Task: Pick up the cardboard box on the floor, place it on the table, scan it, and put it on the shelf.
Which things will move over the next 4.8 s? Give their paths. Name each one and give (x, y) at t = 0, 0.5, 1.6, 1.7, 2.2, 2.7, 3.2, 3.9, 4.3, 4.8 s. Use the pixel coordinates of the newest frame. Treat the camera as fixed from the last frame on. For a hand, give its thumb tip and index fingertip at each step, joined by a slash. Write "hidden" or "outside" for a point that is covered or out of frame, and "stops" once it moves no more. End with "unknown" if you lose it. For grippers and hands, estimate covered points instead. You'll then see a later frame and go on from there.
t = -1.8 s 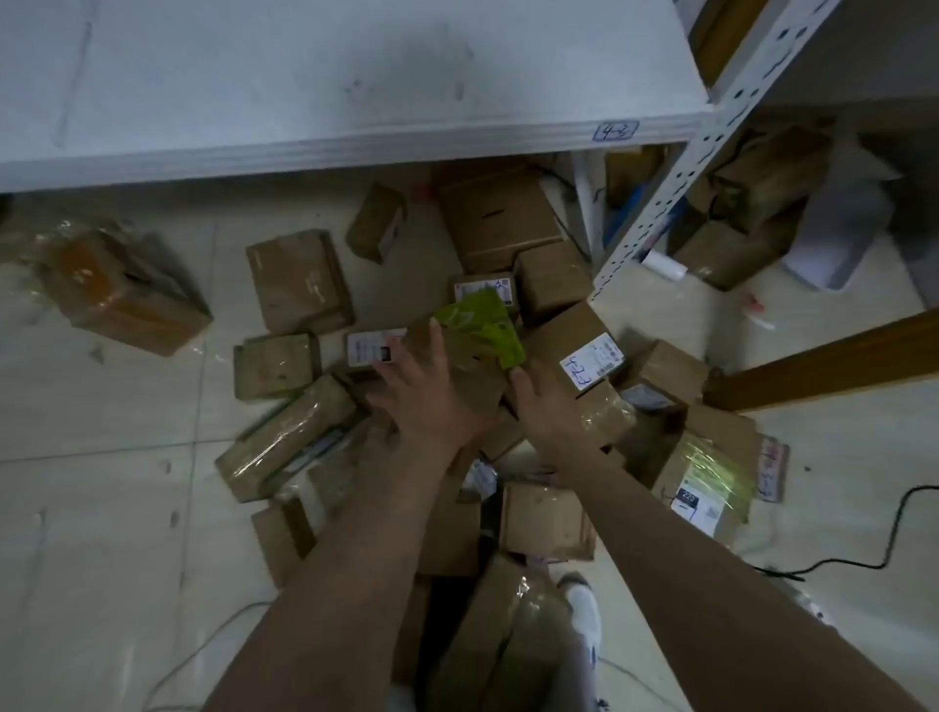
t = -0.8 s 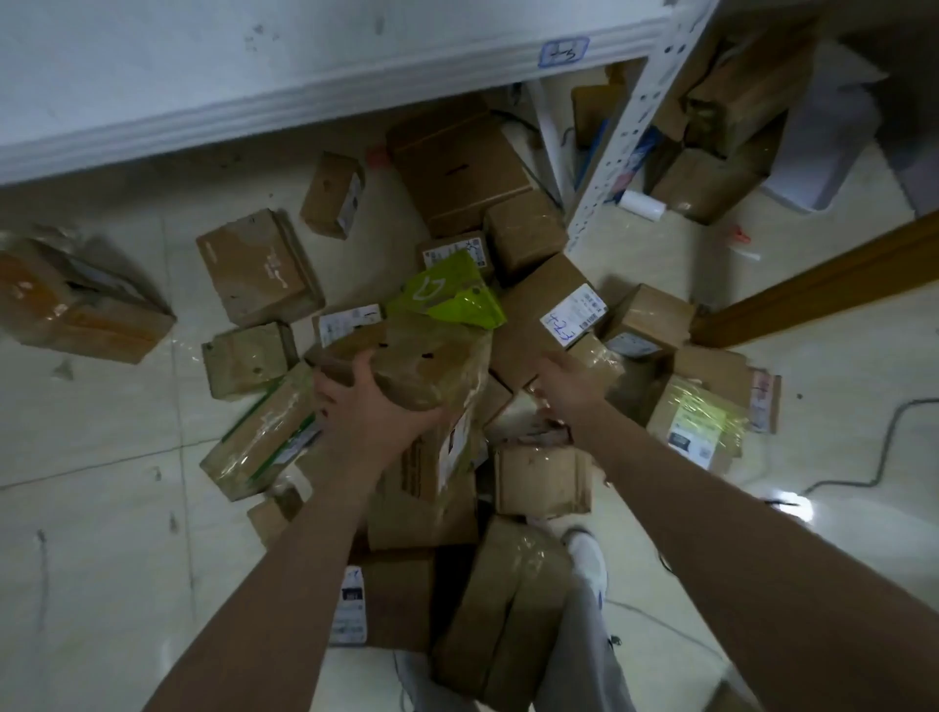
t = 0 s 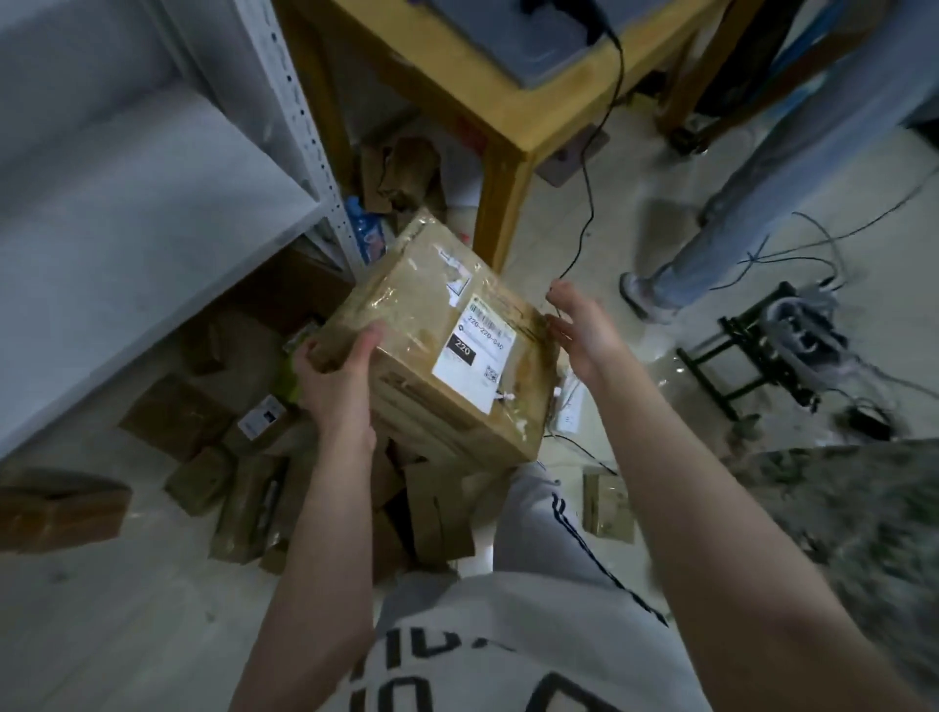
large tape-covered cardboard box: (440, 345) (545, 156) (502, 48) (502, 46) (484, 88) (498, 72) (495, 59) (510, 51) (510, 53) (513, 44)
black corded barcode scanner: (575, 12) (575, 12) (575, 12) (575, 12) outside outside outside (566, 9) outside outside
left hand: (385, 318)/(318, 331) (490, 120)/(430, 182) outside/(402, 64) outside/(383, 30) (429, 54)/(368, 81) (453, 62)/(395, 93) (510, 71)/(435, 79) (535, 77)/(441, 71) (546, 62)/(506, 125) (574, 53)/(499, 99)
right hand: (549, 290)/(547, 288) (632, 120)/(627, 128) outside/(563, 7) outside (577, 18)/(574, 17) outside (575, 16)/(579, 11) (563, 30)/(573, 32) (571, 19)/(586, 25) (621, 4)/(621, 4)

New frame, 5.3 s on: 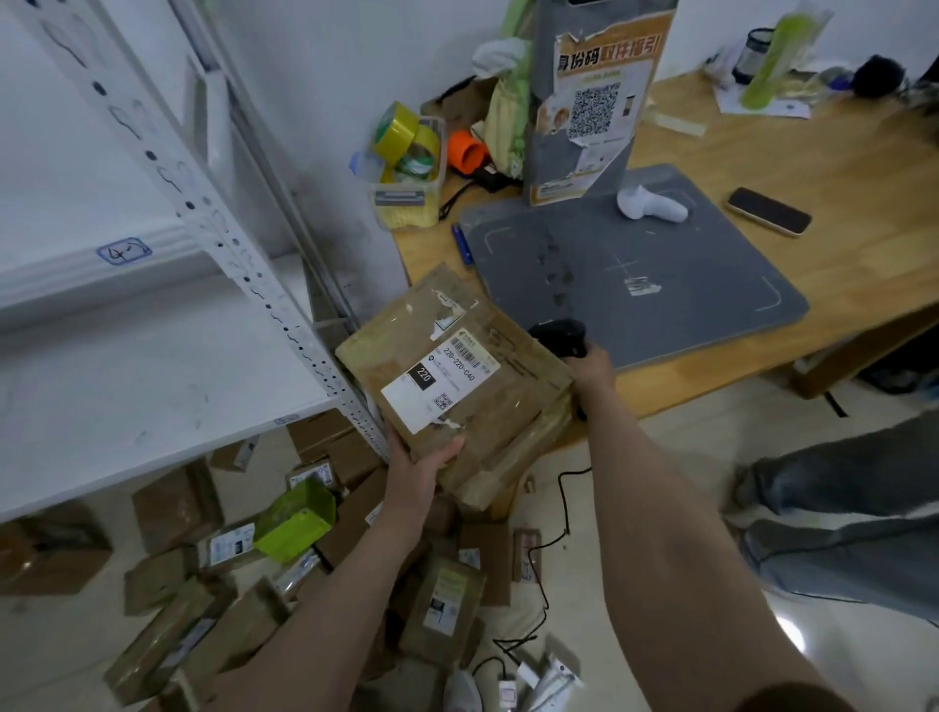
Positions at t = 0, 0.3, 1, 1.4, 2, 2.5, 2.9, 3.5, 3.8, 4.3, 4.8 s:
large tape-covered cardboard box: (458, 385) (455, 382) (412, 423) (120, 541) outside hidden hidden hidden hidden outside outside
left hand: (470, 434)/(409, 400) (467, 439)/(417, 401) (392, 433)/(401, 433) (115, 571)/(159, 546) outside unknown
right hand: (554, 359)/(562, 350) (543, 355)/(551, 353) (488, 386)/(493, 370) (229, 479)/(243, 444) outside unknown

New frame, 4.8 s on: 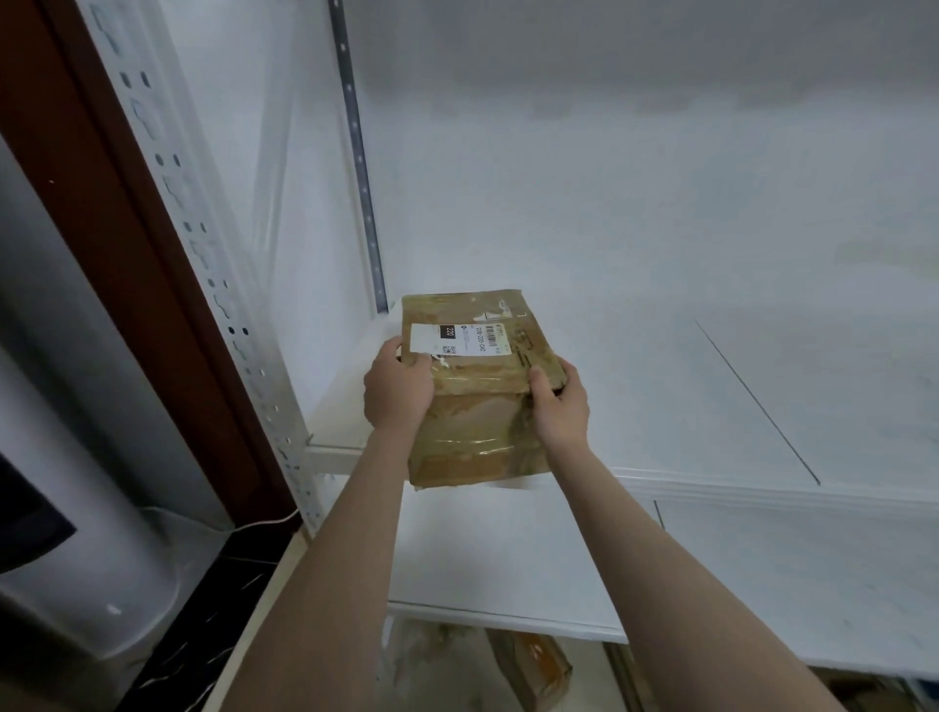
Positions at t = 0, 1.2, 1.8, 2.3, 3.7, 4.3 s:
large tape-covered cardboard box: (474, 386) (433, 335) (439, 343) hidden hidden hidden
left hand: (419, 348)/(406, 334) (385, 303)/(377, 299) (633, 382)/(619, 364) outside outside outside
right hand: (537, 365)/(549, 354) (472, 322)/(486, 330) (686, 423)/(680, 420) outside outside outside

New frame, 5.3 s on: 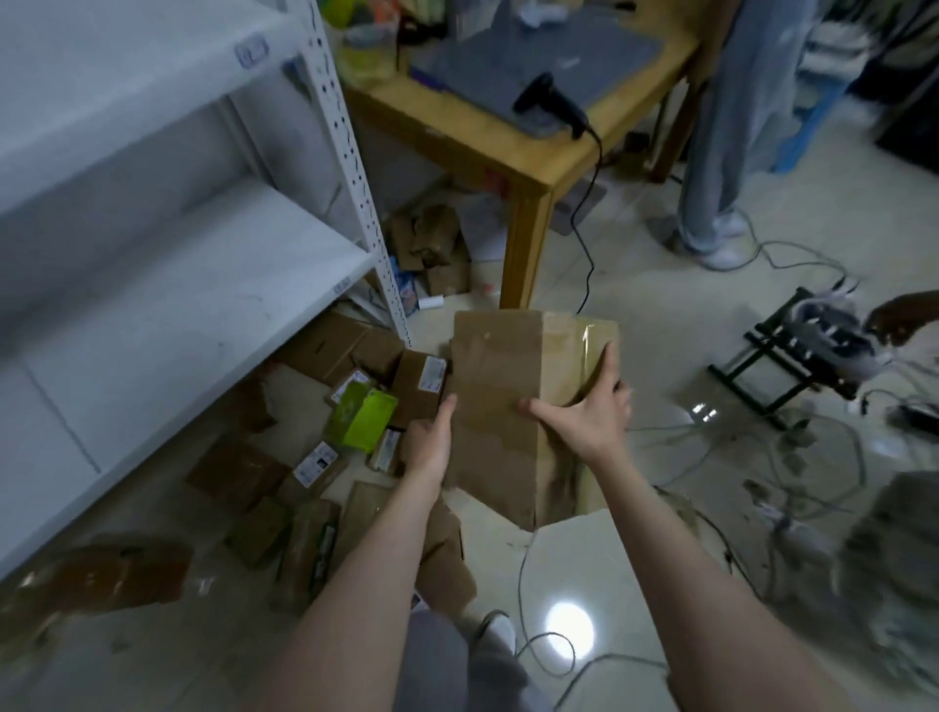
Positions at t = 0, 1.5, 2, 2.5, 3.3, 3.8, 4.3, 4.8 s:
cardboard box with handwritten numbers: (531, 415) (485, 87) (441, 83) (471, 77) (510, 90) (519, 84) (522, 95) (532, 81)
black corded barcode scanner: (552, 103) (552, 103) (552, 103) (552, 103) (546, 87) (537, 108) (567, 44) (570, 70)
left hand: (454, 383)/(442, 420) (481, 106)/(417, 131) unknown
right hand: (517, 397)/(612, 342) (460, 52)/(546, 24) (476, 37)/(475, 39) (518, 16)/(542, 71) (564, 77)/(566, 76) (546, 106)/(548, 112) (574, 50)/(573, 42) (577, 71)/(571, 67)

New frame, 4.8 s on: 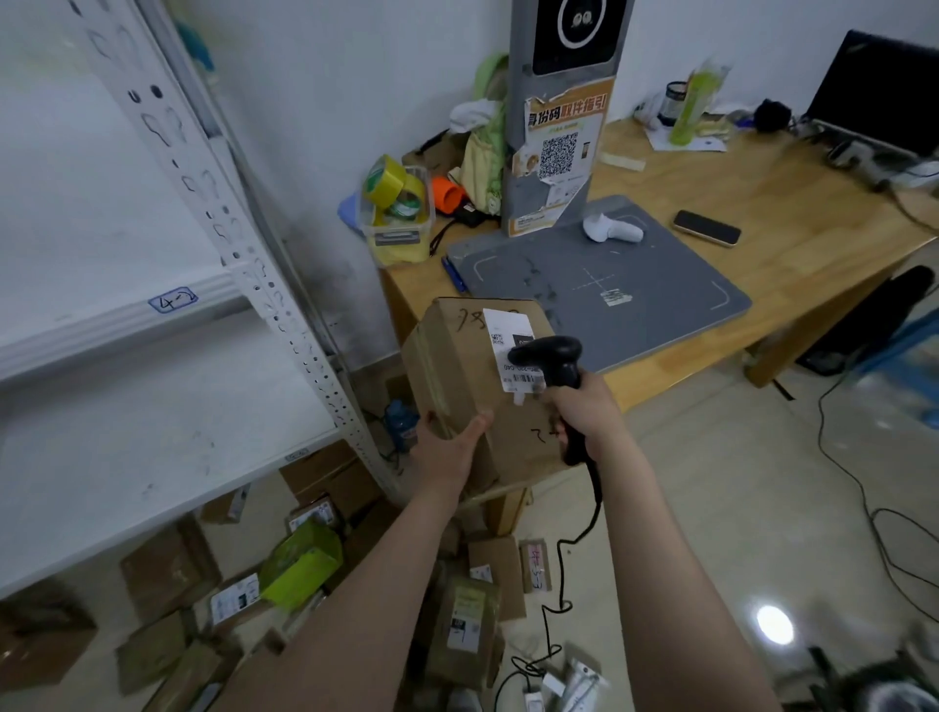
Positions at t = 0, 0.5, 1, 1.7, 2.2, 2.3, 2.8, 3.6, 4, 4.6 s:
cardboard box with handwritten numbers: (481, 396) (480, 399) (483, 402) (491, 411) (404, 389) (403, 381) (392, 374) (324, 448) (80, 622) outside
black corded barcode scanner: (556, 373) (555, 402) (569, 410) (607, 404) (552, 368) (543, 358) (528, 362) (533, 376) (533, 376) hidden
left hand: (490, 402)/(433, 405) (484, 412)/(429, 415) (492, 421)/(431, 418) (490, 435)/(428, 420) (383, 410)/(346, 424) (377, 402)/(350, 419) (365, 400)/(349, 414) (289, 478)/(285, 493) (8, 702)/(80, 678) outside
right hand: (549, 396)/(546, 384) (540, 430)/(541, 414) (544, 432)/(549, 420) (580, 427)/(582, 414) (547, 392)/(549, 383) (541, 384)/(543, 372) (533, 389)/(545, 367) (443, 409)/(458, 397) (235, 531)/(257, 514) outside

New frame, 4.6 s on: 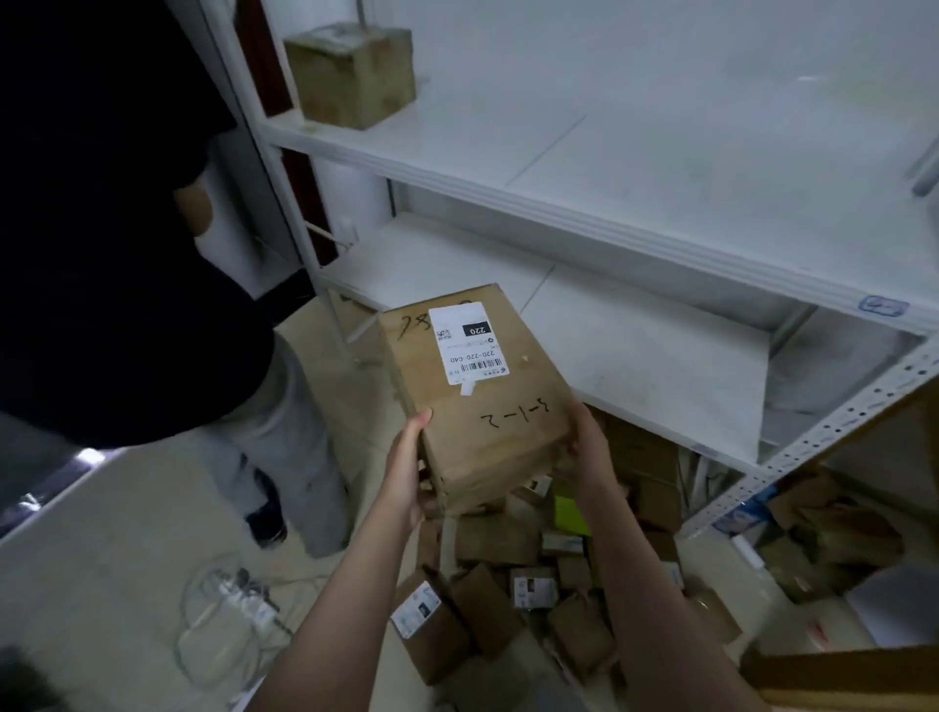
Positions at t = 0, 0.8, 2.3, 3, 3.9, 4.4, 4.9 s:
cardboard box with handwritten numbers: (477, 393) (468, 182) (443, 92) (431, 102) (386, 79) (390, 68) (392, 65)
left hand: (429, 414)/(442, 426) (405, 191)/(421, 216) (415, 67)/(428, 113) (416, 82)/(426, 122) (391, 74)/(387, 71) (396, 68)/(392, 61) (394, 68)/(388, 56)
right hand: (568, 395)/(561, 402) (547, 204)/(538, 207) (486, 95)/(492, 118) (484, 90)/(492, 123) (426, 76)/(432, 113) (421, 68)/(425, 105) (421, 68)/(418, 94)

